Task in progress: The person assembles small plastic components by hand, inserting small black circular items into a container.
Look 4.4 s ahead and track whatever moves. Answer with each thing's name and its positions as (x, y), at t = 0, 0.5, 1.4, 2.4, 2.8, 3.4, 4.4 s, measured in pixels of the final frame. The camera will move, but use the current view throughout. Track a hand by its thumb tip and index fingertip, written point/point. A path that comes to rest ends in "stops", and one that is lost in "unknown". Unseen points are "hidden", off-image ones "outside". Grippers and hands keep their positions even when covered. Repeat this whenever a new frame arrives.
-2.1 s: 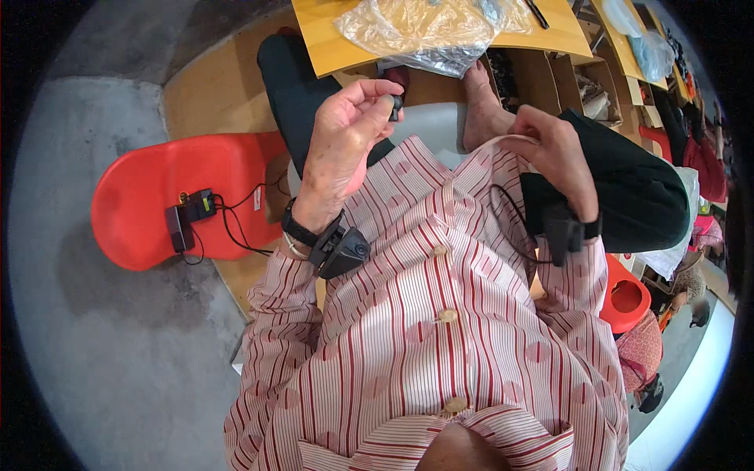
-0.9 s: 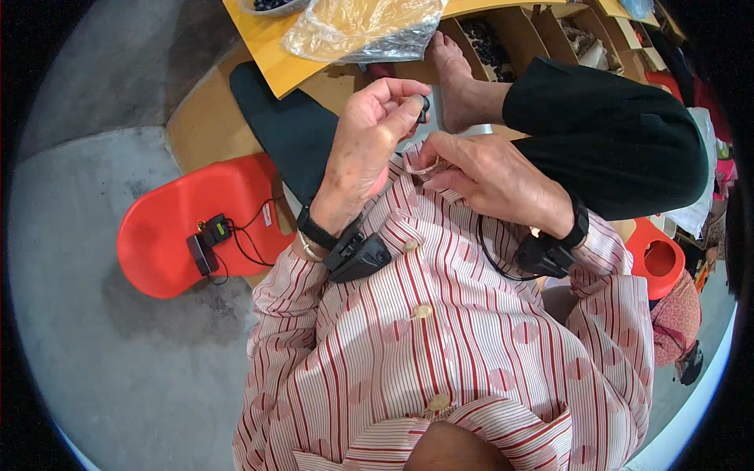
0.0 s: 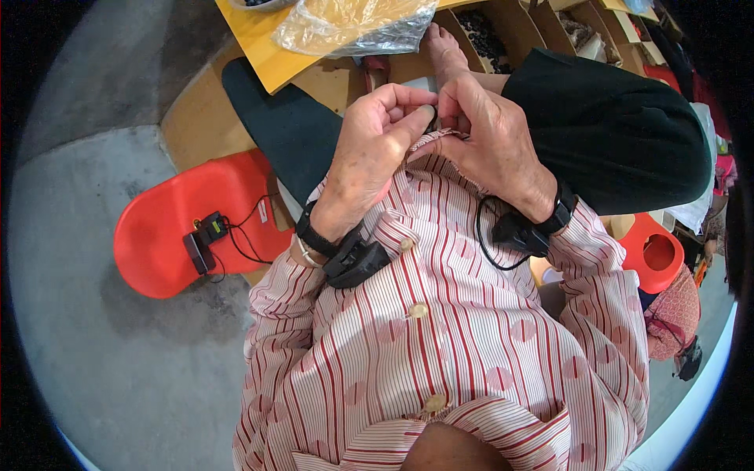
round black plastic bead: (431, 117) hidden hidden (417, 159) (412, 168) hidden hidden
left hand: (428, 112)/(435, 102) (425, 133)/(415, 100) (422, 157)/(414, 122) (417, 198)/(426, 132) (415, 192)/(425, 142) (421, 199)/(424, 165) (415, 155)/(419, 129)
right hand: (426, 144)/(449, 113) (421, 159)/(428, 118) (415, 172)/(430, 150) (411, 177)/(424, 158) (404, 189)/(428, 169) (406, 198)/(417, 174) (411, 183)/(428, 154)

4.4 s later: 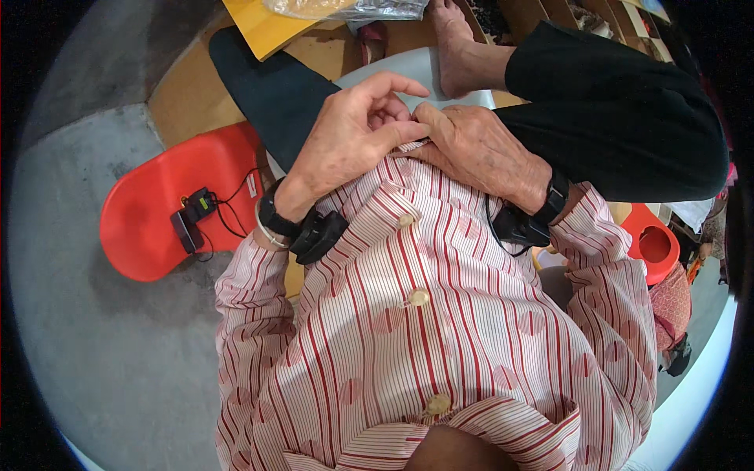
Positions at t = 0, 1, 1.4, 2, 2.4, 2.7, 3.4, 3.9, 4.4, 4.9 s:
round black plastic bead: hidden (401, 107) (406, 106) (403, 101) (397, 99) (398, 109) (402, 125) (387, 128) hidden hidden
left hand: (414, 125)/(419, 98) (405, 123)/(395, 94) (411, 121)/(398, 93) (408, 113)/(396, 93) (391, 103)/(393, 86) (396, 112)/(393, 98) (404, 132)/(399, 112) (385, 134)/(384, 115) (434, 13)/(428, 10) (409, 6)/(410, 5)
right hand: (408, 155)/(428, 125) (416, 112)/(424, 107) (421, 95)/(426, 104) (414, 93)/(426, 101) (423, 92)/(415, 108) (415, 113)/(415, 109) (408, 129)/(415, 113) (392, 140)/(410, 118) (379, 153)/(404, 136) (379, 151)/(406, 135)

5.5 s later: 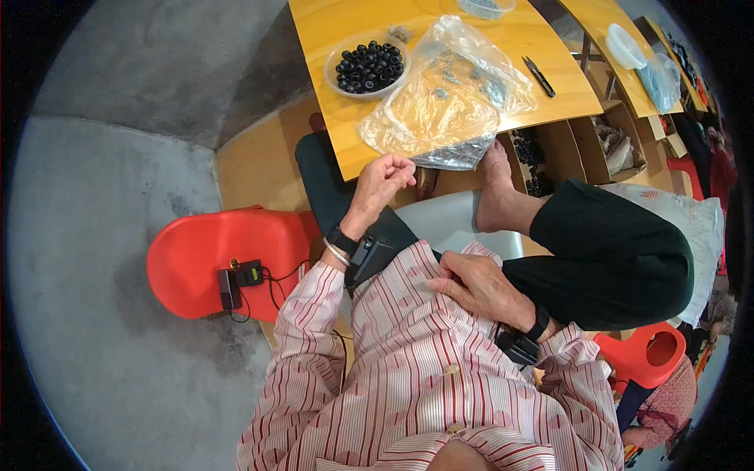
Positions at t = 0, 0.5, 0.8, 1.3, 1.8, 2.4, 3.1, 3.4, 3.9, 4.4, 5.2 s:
clear plastic bowl of black beads: (368, 66) (368, 66) (368, 66) (360, 76) (347, 78) (354, 83) (362, 90) (372, 93) (377, 100) (361, 100) (351, 96)
left hand: (412, 169)/(412, 169) (347, 75)/(349, 90) (355, 96)/(353, 78) (342, 110)/(328, 84) (335, 113)/(314, 91) (344, 118)/(314, 97) (358, 125)/(328, 102) (367, 128)/(336, 105) (367, 129)/(340, 105) (358, 130)/(338, 113) (345, 131)/(316, 113)
right hand: (431, 287)/(454, 280) (432, 285)/(457, 280) (437, 275)/(456, 275) (443, 264)/(457, 265) (444, 223)/(460, 219) (419, 108)/(406, 88) (392, 99)/(386, 90) (383, 109)/(367, 99) (383, 115)/(375, 108) (377, 90)/(373, 81) (419, 110)/(416, 99)

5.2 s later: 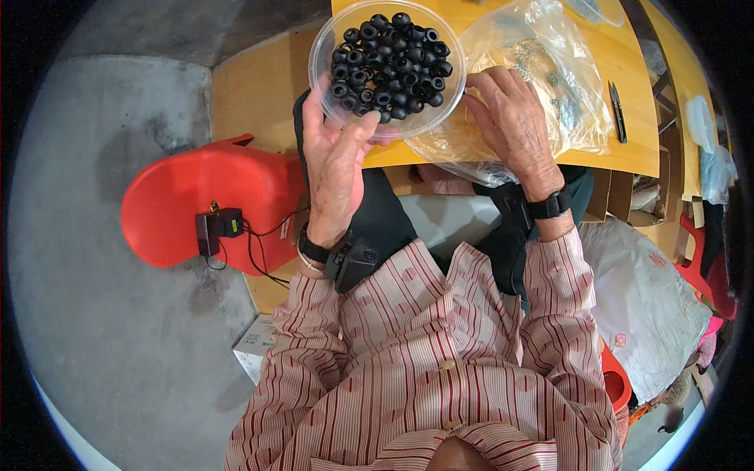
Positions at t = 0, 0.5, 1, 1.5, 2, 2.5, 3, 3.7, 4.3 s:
clear plastic bowl of black beads: (388, 68) (395, 74) (382, 70) (389, 61) (404, 67) (412, 89) (387, 86) (378, 78) (398, 85)
left hand: (370, 118)/(332, 74) (387, 128)/(346, 83) (360, 128)/(329, 87) (374, 114)/(338, 70) (388, 121)/(350, 71) (396, 139)/(358, 87) (372, 136)/(336, 93) (363, 134)/(327, 92) (386, 141)/(342, 92)
right hand: (469, 100)/(470, 85) (450, 77)/(443, 44) (395, 151)/(368, 110) (442, 200)/(418, 177) (458, 128)/(456, 107) (431, 91)/(431, 75) (463, 86)/(468, 71) (468, 97)/(471, 86) (491, 99)/(487, 79)

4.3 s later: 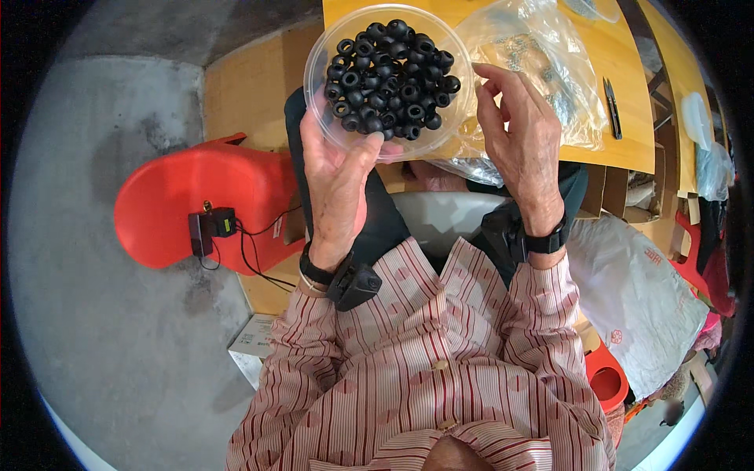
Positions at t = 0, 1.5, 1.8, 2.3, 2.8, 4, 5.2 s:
clear plastic bowl of black beads: (389, 81) (348, 88) (358, 90) (375, 89) (384, 95) (395, 104) (373, 102)
small black plastic insert: hidden (469, 77) (440, 88) hidden hidden hidden hidden
left hand: (377, 138)/(333, 89) (332, 136)/(300, 99) (339, 137)/(306, 99) (360, 144)/(319, 99) (368, 147)/(327, 99) (375, 152)/(342, 100) (360, 152)/(327, 106)
right hand: (484, 95)/(480, 74) (479, 86)/(486, 79) (452, 94)/(457, 85) (466, 94)/(470, 85) (426, 141)/(413, 114) (423, 108)/(420, 103) (425, 113)/(415, 102)

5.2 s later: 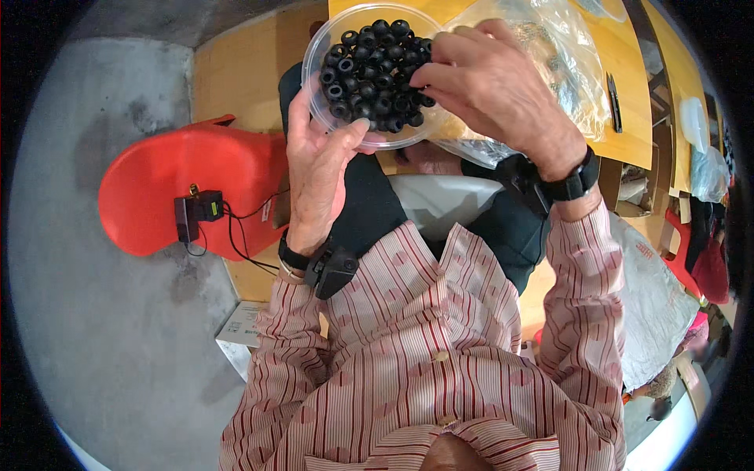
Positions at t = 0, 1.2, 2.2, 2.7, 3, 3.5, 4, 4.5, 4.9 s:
clear plastic bowl of black beads: (377, 77) (354, 75) (379, 76) (382, 76) (387, 79) (392, 79) (386, 80) (392, 82) (398, 87)
left hand: (362, 126)/(326, 79) (333, 124)/(300, 85) (356, 127)/(322, 78) (364, 130)/(321, 78) (369, 128)/(323, 80) (375, 135)/(336, 81) (361, 134)/(324, 85) (377, 136)/(336, 83) (380, 137)/(343, 85)
right hand: (434, 88)/(424, 77) (473, 51)/(478, 38) (468, 62)/(469, 51) (454, 119)/(460, 106) (451, 97)/(447, 62) (405, 104)/(405, 58) (391, 162)/(375, 123) (444, 79)/(439, 60) (439, 67)/(437, 58)

